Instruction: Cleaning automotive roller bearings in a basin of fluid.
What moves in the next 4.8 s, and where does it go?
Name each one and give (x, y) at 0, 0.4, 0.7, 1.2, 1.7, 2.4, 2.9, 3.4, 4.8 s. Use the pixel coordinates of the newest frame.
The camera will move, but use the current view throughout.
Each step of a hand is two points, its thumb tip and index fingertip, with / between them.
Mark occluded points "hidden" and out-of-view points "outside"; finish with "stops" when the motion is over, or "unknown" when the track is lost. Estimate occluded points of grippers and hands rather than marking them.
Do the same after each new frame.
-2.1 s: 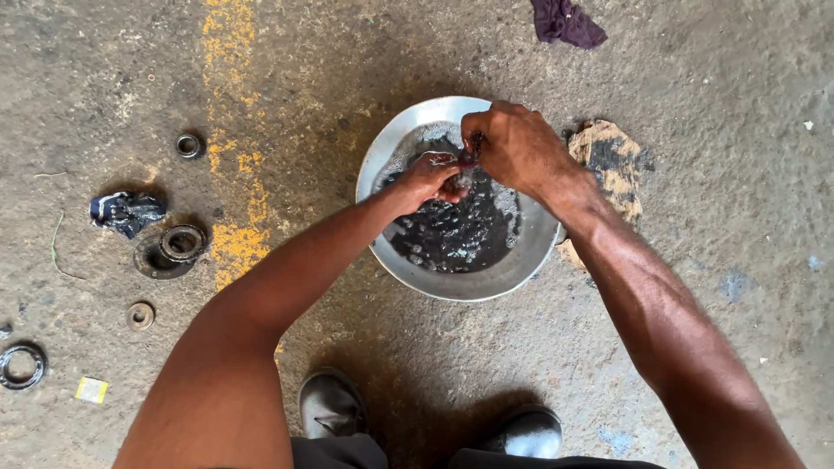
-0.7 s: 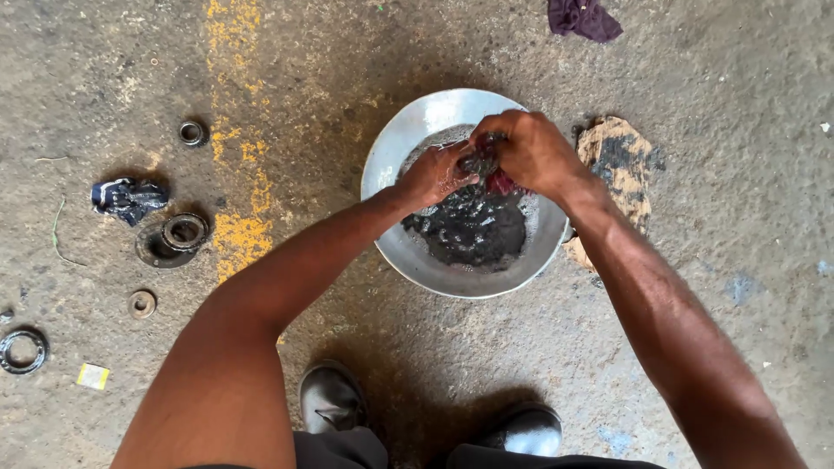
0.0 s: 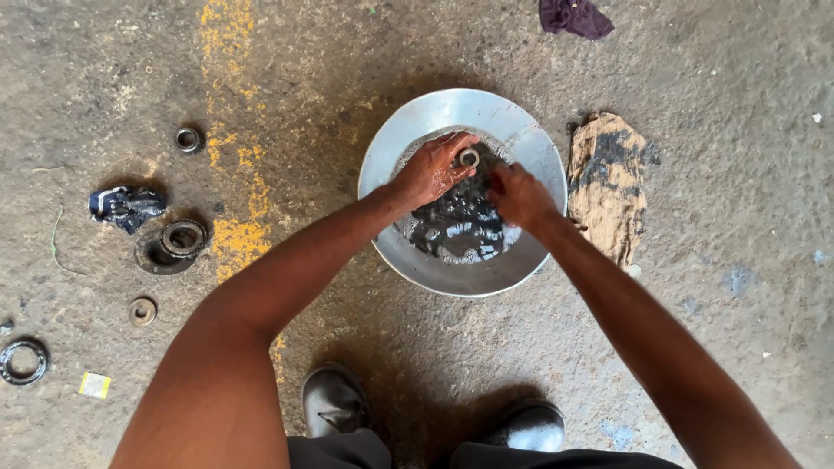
wet maroon cleaning rag: (495, 190) (484, 204) (486, 162) (486, 224) stops
small steel sleeve nut: (469, 159) (466, 176) (468, 190) hidden hidden hidden (600, 213) (626, 225) (626, 225)
tapered roller bearing: (182, 237) (182, 237) (182, 237) (182, 237) (182, 237) (182, 237) (182, 237) (182, 237) (238, 278)
left hand: (458, 142)/(473, 140) (471, 178)/(472, 147) (456, 180)/(457, 159) (454, 179)/(457, 173) (460, 187)/(462, 179) (485, 187)/(490, 186) (470, 183)/(474, 184) (404, 154)/(401, 154) (245, 263)/(242, 255)
right hand: (493, 191)/(497, 180) (473, 179)/(473, 168) (469, 192)/(473, 195) (470, 240)/(465, 243) (461, 246)/(460, 249) (571, 180)/(562, 177) (612, 197)/(608, 199) (409, 173)/(414, 168) (308, 236)/(303, 232)

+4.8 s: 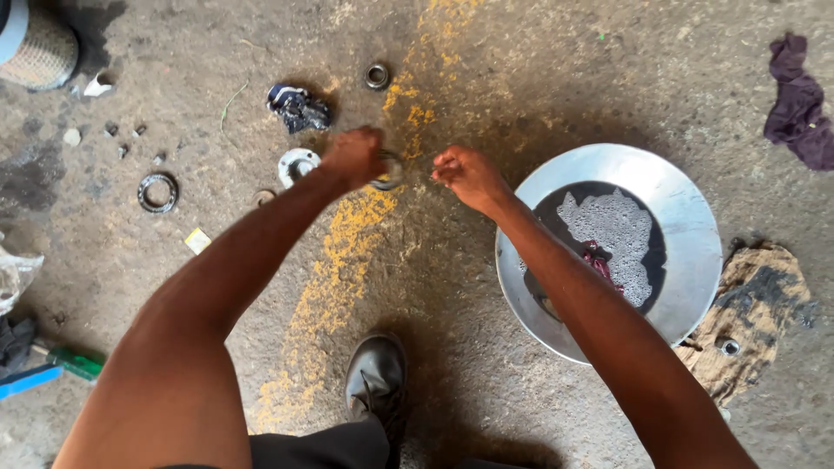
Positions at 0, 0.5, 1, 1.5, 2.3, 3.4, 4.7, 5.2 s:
wet maroon cleaning rag: (598, 264) (598, 264) (629, 226) (641, 244) (679, 221) (690, 203) (674, 216) (688, 210)
tapered roller bearing: (384, 171) (611, 186) (607, 219) (625, 213) (652, 225) (637, 207) (638, 207) (631, 200)
left hand: (375, 164)/(375, 156) (591, 179)/(595, 154) (634, 189)/(616, 188) (624, 190)/(621, 189) (643, 201)/(633, 194) (619, 195)/(638, 187) (634, 187)/(622, 192) (607, 177)/(611, 185)
right hand: (440, 169)/(438, 163) (612, 240)/(632, 220) (621, 222)/(632, 208) (644, 244)/(663, 213) (669, 228)/(682, 215) (666, 214)/(672, 195) (658, 215)/(655, 228) (665, 205)/(666, 191)

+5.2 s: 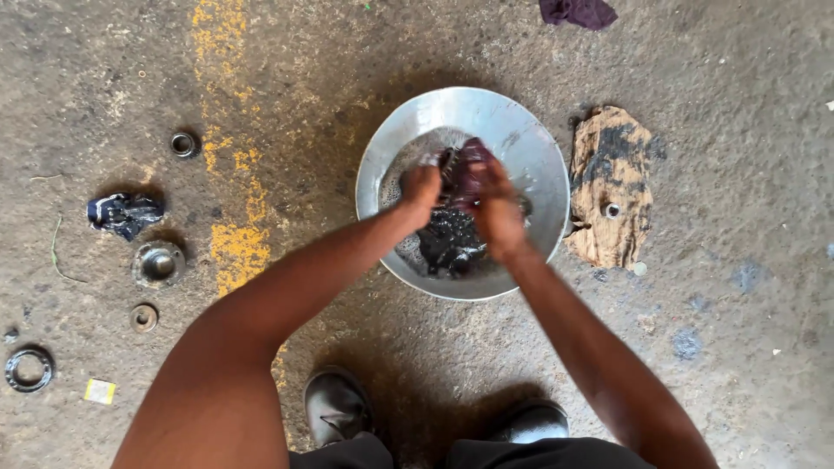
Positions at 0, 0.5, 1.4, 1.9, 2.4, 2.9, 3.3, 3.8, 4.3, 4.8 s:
wet maroon cleaning rag: (472, 171) (470, 176) (482, 217) (459, 170) (495, 246) stops
tapered roller bearing: (448, 176) (454, 179) (442, 175) (439, 182) (506, 145) (603, 126) (557, 120) (520, 112) (522, 123) (518, 123)
left hand: (435, 159)/(444, 164) (450, 159)/(463, 168) (451, 149)/(448, 151) (445, 168)/(454, 168) (509, 167)/(508, 114) (549, 135)/(550, 105) (537, 98)/(540, 107) (501, 101)/(505, 108) (510, 108)/(519, 106) (503, 105)/(513, 100)
right hand: (475, 166)/(474, 152) (469, 163)/(472, 153) (492, 228)/(480, 192) (468, 175)/(452, 155) (524, 143)/(507, 148) (630, 114)/(617, 114) (595, 112)/(578, 108) (545, 97)/(530, 93) (505, 166)/(542, 86) (498, 160)/(537, 90)

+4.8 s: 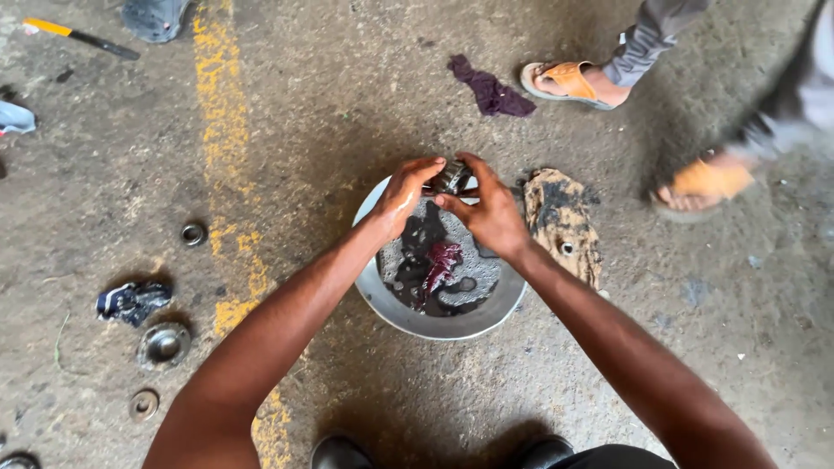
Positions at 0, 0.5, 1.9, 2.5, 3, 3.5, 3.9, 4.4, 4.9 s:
tapered roller bearing: (451, 177) (439, 178) (546, 203) (565, 223) (552, 239) (549, 247) (625, 195) (558, 241) (547, 244)
left hand: (439, 167)/(447, 164) (433, 162)/(437, 170) (496, 211)/(494, 216) (512, 243)/(522, 226) (511, 269)/(512, 252) (513, 276)/(510, 269) (508, 283)/(501, 277) stops
right hand: (436, 199)/(459, 153) (521, 87)/(510, 89) (555, 231)/(547, 216) (579, 219)/(568, 216) (545, 249)/(547, 243) (547, 256)/(549, 247) (608, 207)/(607, 209) (568, 232)/(556, 238) (544, 257)/(545, 252)

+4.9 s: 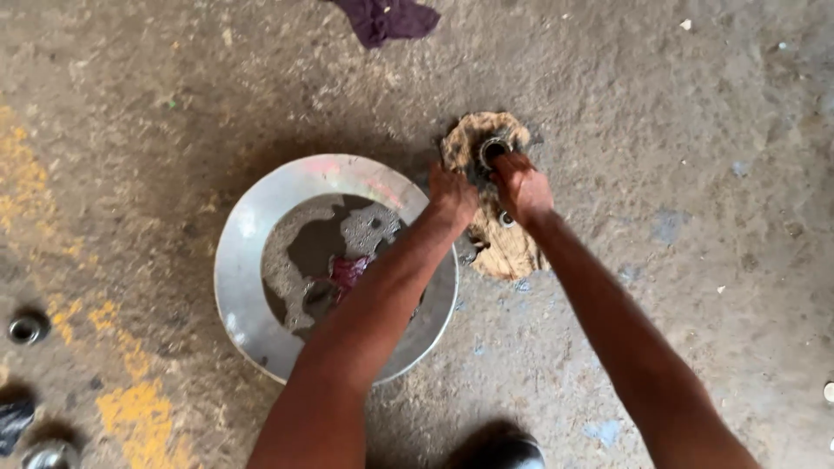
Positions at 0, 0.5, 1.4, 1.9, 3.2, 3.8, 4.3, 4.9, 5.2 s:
wet maroon cleaning rag: (347, 272) (347, 272) (347, 272) (347, 272) (261, 225) (365, 253) (309, 228) (309, 217) (301, 212)
tapered roller bearing: (495, 154) (569, 104) (506, 175) (525, 152) (335, 218) (319, 222) (347, 222) (356, 206) (346, 206)
left hand: (464, 208)/(458, 204) (457, 212)/(450, 211) (464, 210)/(459, 200) (465, 155)/(468, 154) (318, 202)/(336, 205) (292, 201)/(319, 196) (322, 197)/(335, 180) (324, 175)/(338, 178) (319, 188)/(329, 174)
right hand: (493, 171)/(495, 164) (551, 125)/(560, 113) (499, 196)/(503, 187) (571, 145)/(561, 149) (330, 199)/(319, 186) (388, 235)/(379, 227) (343, 199)/(340, 185) (353, 186)/(339, 196) (340, 180)/(342, 185)

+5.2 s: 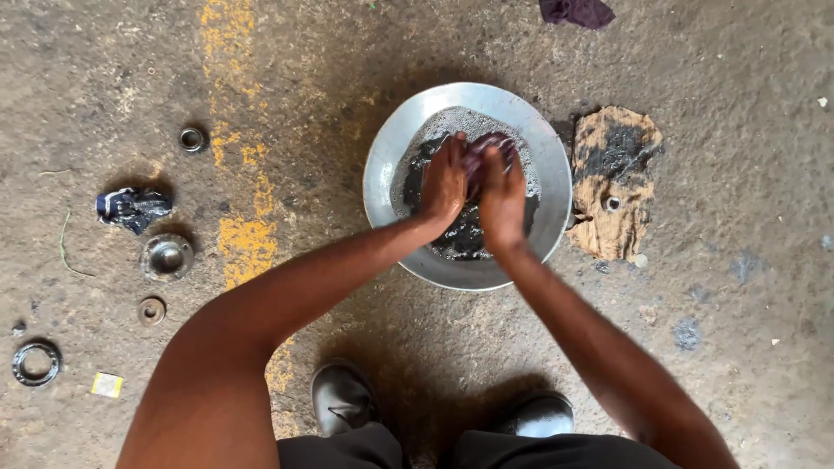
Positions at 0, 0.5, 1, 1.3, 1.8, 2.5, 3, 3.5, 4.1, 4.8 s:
wet maroon cleaning rag: (487, 154) (516, 185) (489, 157) (499, 164) (493, 155) (480, 227) (471, 168) (463, 131) (463, 206) (467, 147)
tapered roller bearing: (469, 176) (447, 171) (477, 178) (473, 182) (472, 181) (447, 171) (452, 173) (450, 180) (438, 175) (455, 179)
left hand: (455, 152)/(467, 144) (435, 135)/(446, 159) (474, 134)/(474, 149) (456, 130)/(473, 155) (457, 137)/(469, 161) (461, 154)/(455, 150) (461, 171)/(467, 153) (447, 158)/(450, 149) (453, 155)/(443, 157) (448, 134)/(455, 151)
right hand: (492, 148)/(480, 155) (494, 225)/(494, 193) (489, 156)/(484, 153) (510, 159)/(486, 153) (503, 149)/(495, 146) (476, 219)/(473, 195) (466, 162)/(445, 154) (467, 126)/(468, 119) (466, 222)/(457, 202) (475, 145)/(472, 146)

